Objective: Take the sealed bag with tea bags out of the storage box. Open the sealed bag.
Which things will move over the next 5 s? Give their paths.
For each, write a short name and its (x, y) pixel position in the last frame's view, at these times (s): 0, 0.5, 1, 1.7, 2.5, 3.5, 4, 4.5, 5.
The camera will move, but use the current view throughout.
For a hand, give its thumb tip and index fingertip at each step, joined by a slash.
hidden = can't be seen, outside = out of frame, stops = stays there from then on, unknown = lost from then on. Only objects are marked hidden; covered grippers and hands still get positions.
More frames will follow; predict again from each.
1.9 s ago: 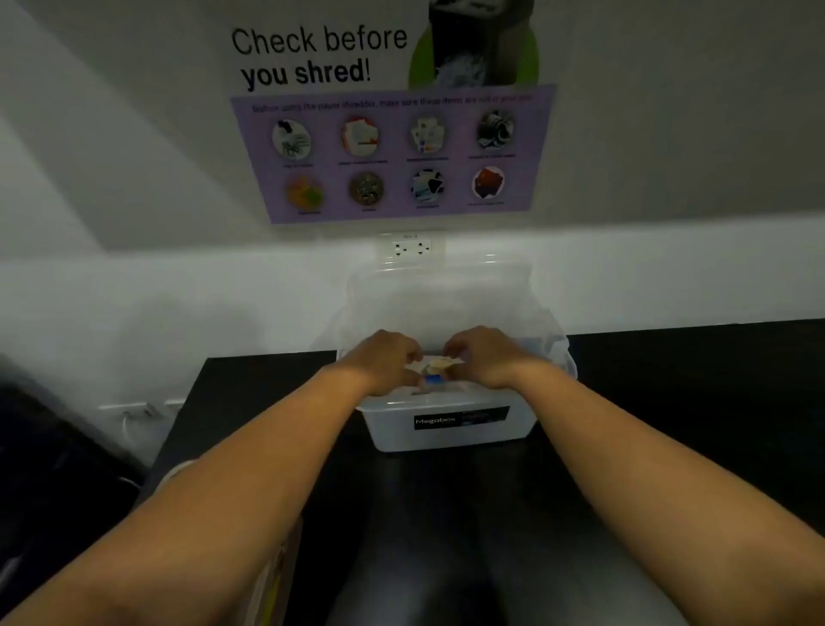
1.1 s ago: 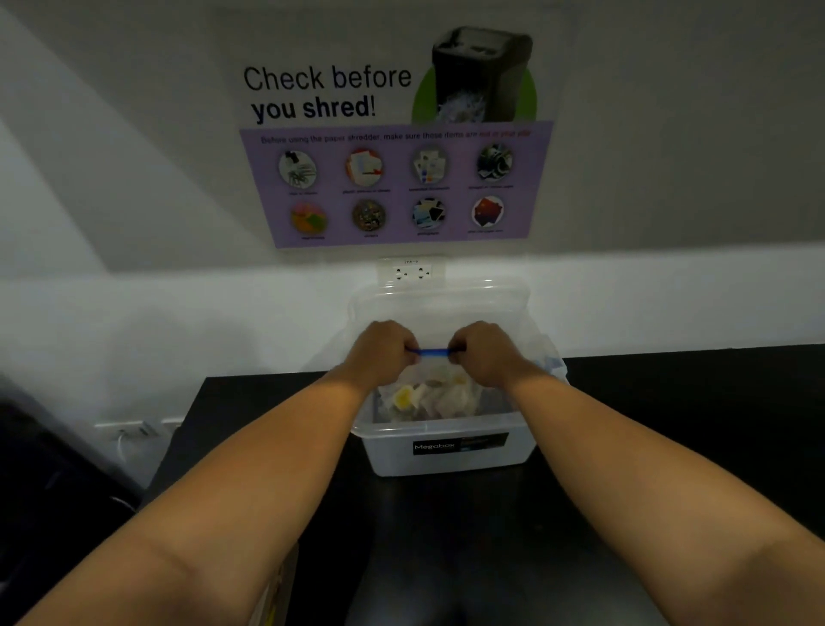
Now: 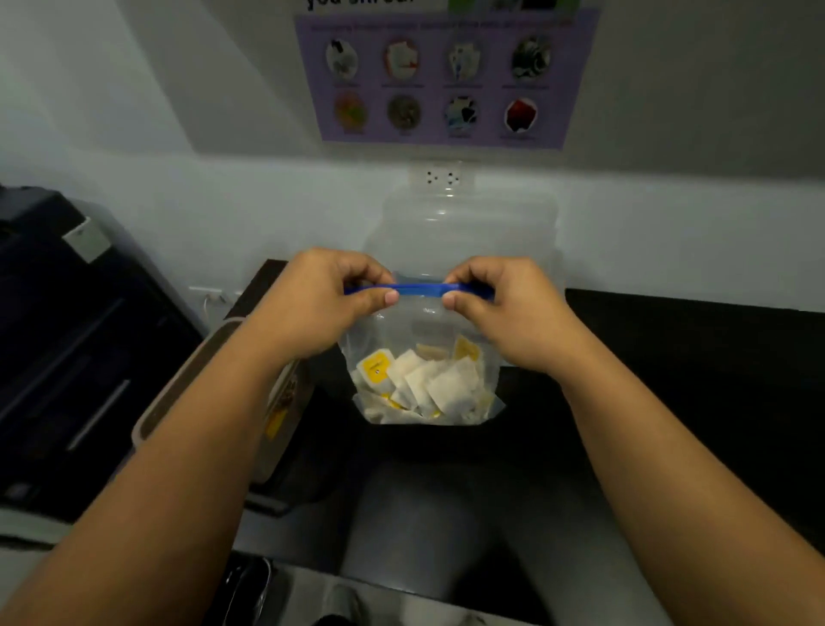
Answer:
clear zip bag with blue seal: (423, 363) (401, 419) (380, 426) (378, 426) (381, 409) (388, 418) (391, 442) (378, 434) (382, 431)
left hand: (396, 297)/(394, 294) (364, 385)/(370, 378) (341, 384)/(339, 374) (335, 373)/(341, 371) (343, 364)/(348, 357) (351, 389)/(359, 391) (373, 413)/(390, 420) (368, 402)/(360, 421) (368, 399)/(354, 405)
right hand: (441, 298)/(439, 295) (426, 385)/(422, 381) (362, 379)/(367, 368) (361, 374)/(364, 367) (456, 377)/(449, 364) (436, 407)/(422, 394) (414, 424)/(401, 424) (406, 415)/(397, 417) (421, 399)/(411, 420)

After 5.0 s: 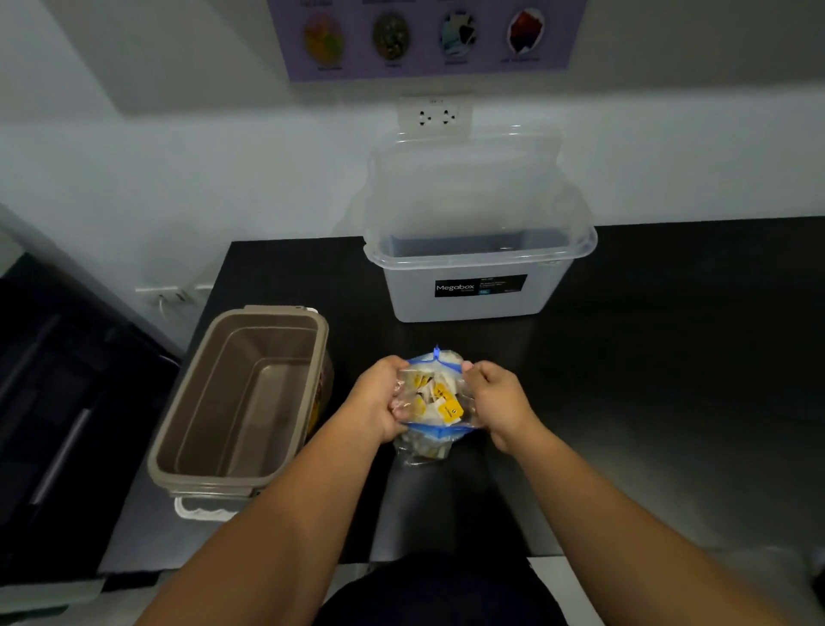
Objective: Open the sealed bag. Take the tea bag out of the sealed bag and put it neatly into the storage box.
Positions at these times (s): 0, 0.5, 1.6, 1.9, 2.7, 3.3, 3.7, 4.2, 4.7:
clear zip bag with blue seal: (432, 404) (433, 404) (416, 412) (407, 400) (386, 397) (384, 405) (396, 422) (413, 411) (400, 419)
tea bag with yellow tag: hidden hidden (417, 371) (380, 313) (306, 369) (305, 362) stops
left hand: (409, 374)/(402, 384) (424, 353)/(430, 372) (416, 361)/(421, 356) (373, 310)/(375, 301) (297, 360)/(311, 361) (302, 348)/(312, 337) (390, 375)/(398, 361) (419, 434)/(426, 417) (391, 372)/(391, 358)
right hand: (463, 363)/(458, 386) (454, 358)/(442, 371) (435, 350)/(430, 366) (421, 342)/(419, 358) (399, 344)/(399, 362) (400, 360)/(397, 374) (420, 390)/(411, 395) (433, 387)/(420, 393) (416, 389)/(406, 387)

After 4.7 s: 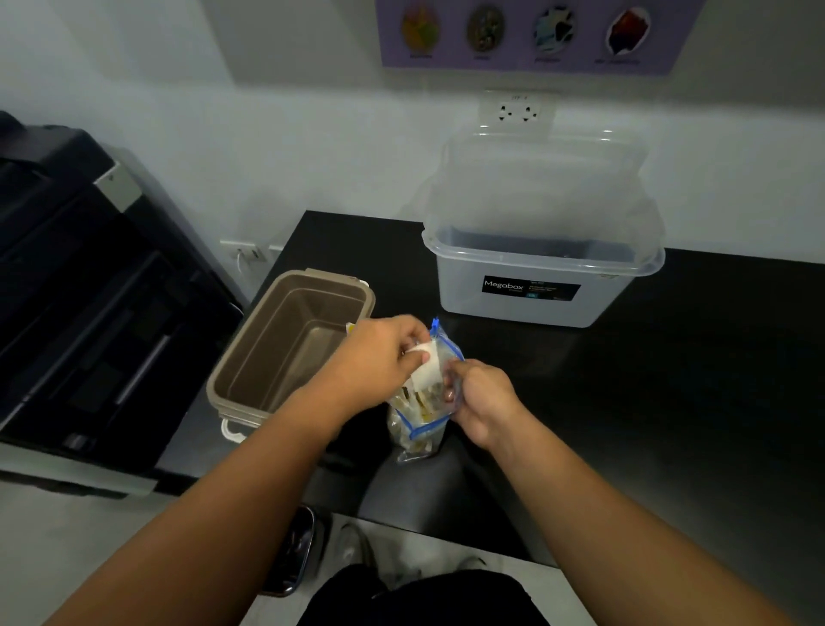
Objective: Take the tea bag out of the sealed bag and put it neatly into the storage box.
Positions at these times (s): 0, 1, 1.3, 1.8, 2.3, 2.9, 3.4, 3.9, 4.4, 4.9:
clear zip bag with blue seal: (425, 400) (392, 379) (391, 380) (391, 379) (406, 394) (417, 400) (401, 388) (394, 386) (391, 386) (398, 387)
tea bag with yellow tag: (424, 363) (339, 343) (352, 343) (344, 342) stops
tea bag with yellow tag: hidden hidden hidden hidden hidden hidden (381, 308) (330, 351) (352, 350) (348, 344)
left hand: (424, 353)/(427, 340) (332, 334)/(342, 333) (344, 326)/(353, 331) (341, 312)/(351, 305) (408, 364)/(418, 356) (421, 366)/(425, 366) (373, 293)/(376, 289) (332, 342)/(333, 340) (347, 330)/(353, 335) (345, 330)/(351, 327)
right hand: (446, 375)/(437, 371) (415, 349)/(409, 347) (418, 343)/(407, 345) (416, 351)/(407, 350) (436, 354)/(421, 355) (437, 353)/(426, 355) (431, 349)/(417, 350) (422, 350)/(410, 352) (418, 350)/(408, 351) (422, 354)/(416, 356)

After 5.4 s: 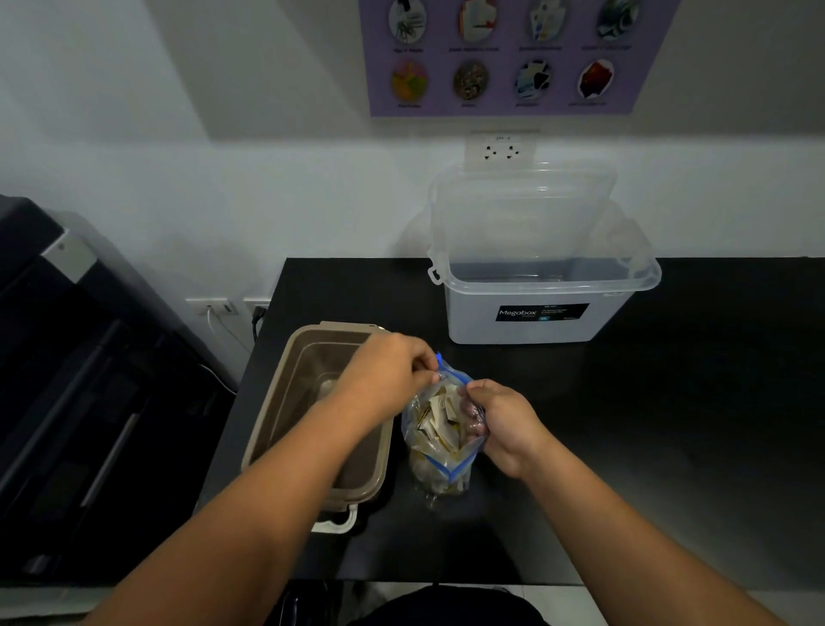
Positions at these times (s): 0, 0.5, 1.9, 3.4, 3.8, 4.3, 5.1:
clear zip bag with blue seal: (442, 431) (454, 438) (433, 430) (445, 431) (459, 446) (470, 440) (443, 429)
tea bag with yellow tag: hidden hidden (355, 413) (374, 414) stops
tea bag with yellow tag: hidden hidden hidden hidden hidden (476, 417) (369, 368)
left hand: (436, 373)/(437, 365) (434, 392)/(442, 393) (354, 402)/(355, 404) (440, 371)/(446, 362) (461, 425)/(471, 417) (459, 415)/(464, 413) (362, 365)/(366, 359)
right hand: (465, 391)/(454, 394) (469, 388)/(457, 394) (452, 384)/(441, 386) (463, 395)/(459, 392) (482, 427)/(473, 422) (493, 422)/(480, 412) (468, 389)/(457, 396)

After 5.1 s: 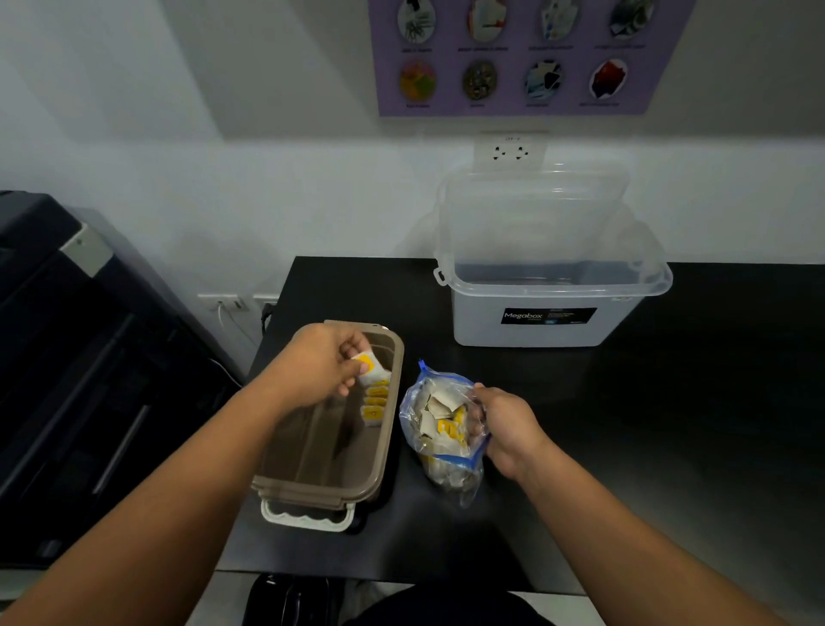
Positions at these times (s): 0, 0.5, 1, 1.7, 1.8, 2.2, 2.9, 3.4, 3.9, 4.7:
clear zip bag with blue seal: (445, 431) (436, 433) (436, 435) (456, 452) (461, 455) (467, 457) (449, 448) (441, 442) (438, 442) (441, 448)
tea bag with yellow tag: (370, 368) (371, 419) (373, 418) hidden hidden hidden (372, 423) stops
tea bag with yellow tag: hidden hidden hidden hidden hidden hidden (442, 386) (356, 409) (368, 432) (368, 433)
left hand: (364, 364)/(368, 358) (365, 412)/(373, 413) (364, 404)/(371, 400) (452, 412)/(457, 404) (452, 419)/(457, 417) (453, 414)/(453, 410) (432, 373)/(434, 370) (358, 400)/(359, 399) (364, 417)/(370, 417) (427, 385)/(426, 386)
right hand: (471, 391)/(460, 398) (459, 397)/(450, 401) (461, 400)/(450, 404) (479, 398)/(463, 407) (481, 399)/(465, 406) (485, 401)/(470, 409) (473, 396)/(460, 404) (464, 396)/(453, 402) (461, 397)/(450, 405) (469, 398)/(456, 409)

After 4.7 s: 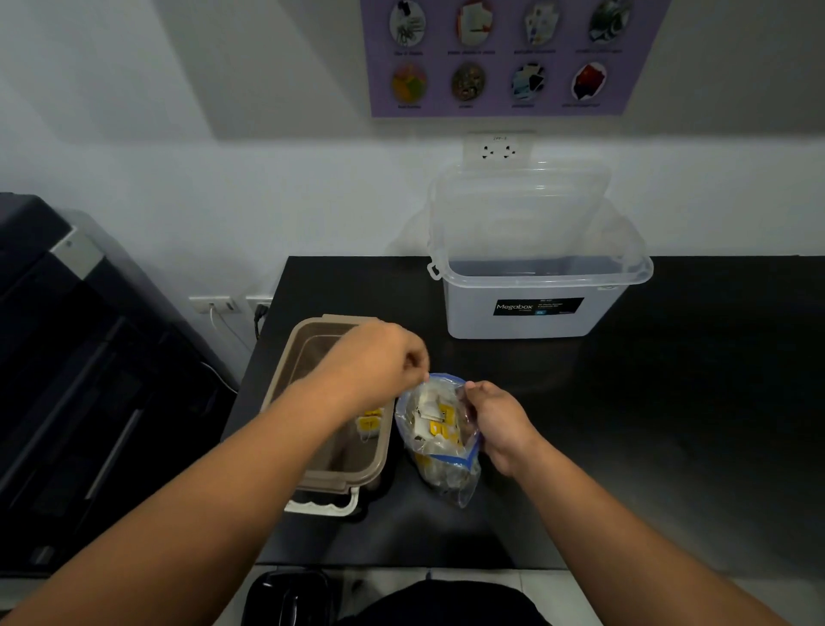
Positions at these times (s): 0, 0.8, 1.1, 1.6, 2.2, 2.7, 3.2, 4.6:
clear zip bag with blue seal: (440, 435) (473, 441) (485, 444) (487, 443) (460, 427) (438, 416) (440, 415) (445, 416)
tea bag with yellow tag: hidden hidden (489, 425) (491, 416) (422, 355) (360, 412) hidden hidden
left hand: (426, 371)/(425, 372) (462, 401)/(463, 404) (490, 434)/(487, 420) (493, 419)/(490, 415) (424, 339)/(420, 344) (358, 410)/(356, 406) (363, 418)/(378, 409) (358, 419)/(350, 416)
right hand: (465, 386)/(453, 397) (484, 387)/(472, 397) (492, 391)/(485, 398) (494, 396)/(487, 401) (482, 378)/(472, 387) (459, 376)/(455, 380) (460, 410)/(458, 405) (474, 419)/(471, 414)

